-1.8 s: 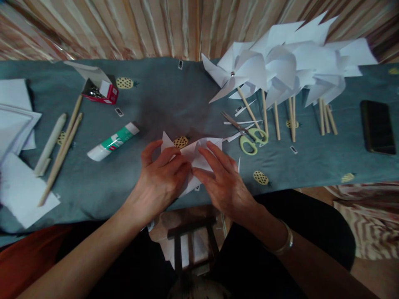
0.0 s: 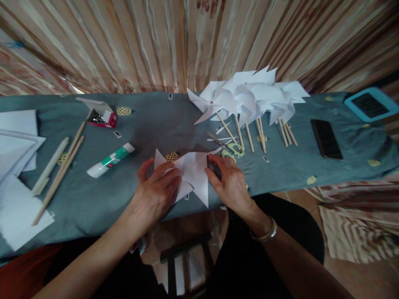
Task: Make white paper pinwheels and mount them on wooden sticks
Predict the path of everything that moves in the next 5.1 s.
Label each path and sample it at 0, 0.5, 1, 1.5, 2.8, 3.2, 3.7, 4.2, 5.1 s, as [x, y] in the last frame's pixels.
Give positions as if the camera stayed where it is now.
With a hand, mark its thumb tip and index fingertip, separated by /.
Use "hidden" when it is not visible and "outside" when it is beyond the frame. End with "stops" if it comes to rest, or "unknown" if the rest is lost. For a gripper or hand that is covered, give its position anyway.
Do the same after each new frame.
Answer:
left hand: [176, 181]/[184, 184] [176, 182]/[181, 183] [176, 182]/[181, 183] [176, 182]/[183, 184] [176, 184]/[181, 184] [175, 183]/[183, 183] [175, 184]/[182, 183] [176, 183]/[183, 184] [174, 191]/[183, 181]
right hand: [208, 169]/[206, 157] [205, 167]/[206, 158] [206, 165]/[203, 163] [198, 175]/[192, 173] [188, 181]/[183, 179] stops

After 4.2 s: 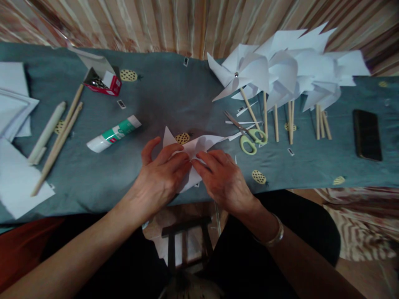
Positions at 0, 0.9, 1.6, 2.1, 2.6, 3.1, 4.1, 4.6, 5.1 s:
left hand: [185, 167]/[193, 168] [182, 175]/[193, 165] [183, 177]/[193, 163] [180, 174]/[193, 165] [180, 172]/[191, 167] [185, 169]/[188, 168] [182, 171]/[188, 169] [171, 166]/[185, 156] [136, 199]/[131, 169]
right hand: [199, 169]/[193, 166] [199, 170]/[191, 164] [199, 170]/[191, 164] [198, 170]/[191, 165] [199, 171]/[191, 164] [209, 163]/[203, 151] [201, 170]/[187, 163] [202, 181]/[187, 165] [197, 173]/[189, 167]

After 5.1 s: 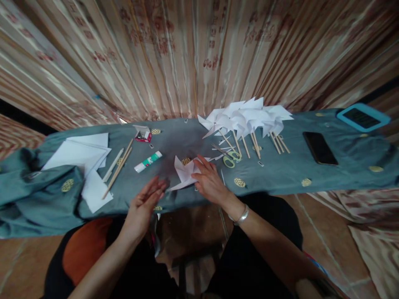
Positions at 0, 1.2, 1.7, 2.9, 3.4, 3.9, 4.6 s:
white paper pinwheel without a stick: [188, 174] [188, 166] [187, 163] [186, 159] [184, 154] [186, 155] [189, 157]
left hand: [164, 189]/[160, 178] [186, 165]/[187, 163] [192, 165]/[187, 160] [187, 160]/[185, 157] [185, 156]/[184, 154] [185, 156]/[185, 155] [191, 162]/[190, 160]
right hand: [197, 182]/[192, 179] [199, 183]/[190, 167] [197, 183]/[188, 167] [188, 163]/[191, 155] [186, 157]/[191, 147] unknown

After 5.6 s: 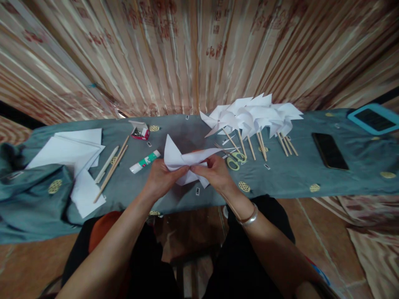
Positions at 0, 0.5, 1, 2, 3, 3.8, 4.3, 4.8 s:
white paper pinwheel without a stick: [188, 164] [182, 159] [121, 138] [44, 140] [59, 139] [94, 137] [156, 142] [157, 149]
left hand: [190, 169]/[186, 163] [185, 160]/[181, 157] [126, 142]/[120, 139] [49, 142]/[36, 133] [62, 142]/[51, 133] [96, 137]/[90, 132] [155, 142]/[152, 140] [158, 149]/[154, 147]
right hand: [190, 167]/[191, 160] [196, 162]/[197, 150] [204, 153]/[199, 152] unknown

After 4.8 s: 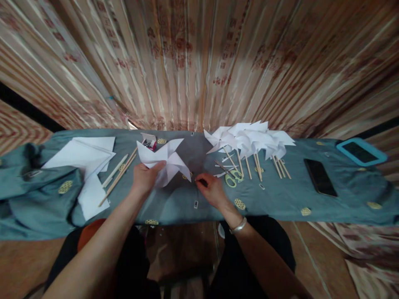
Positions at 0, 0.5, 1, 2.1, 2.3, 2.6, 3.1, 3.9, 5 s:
white paper pinwheel without a stick: [166, 162] [172, 168] [170, 166] [186, 175] [188, 177] [188, 178] [187, 179] [186, 182] [185, 183]
left hand: [167, 162]/[163, 160] [174, 167]/[170, 165] [171, 165]/[169, 163] [187, 175]/[185, 171] [191, 177]/[188, 171] [192, 179]/[189, 171] [192, 180]/[189, 171] [192, 182]/[189, 175] [192, 185]/[189, 179]

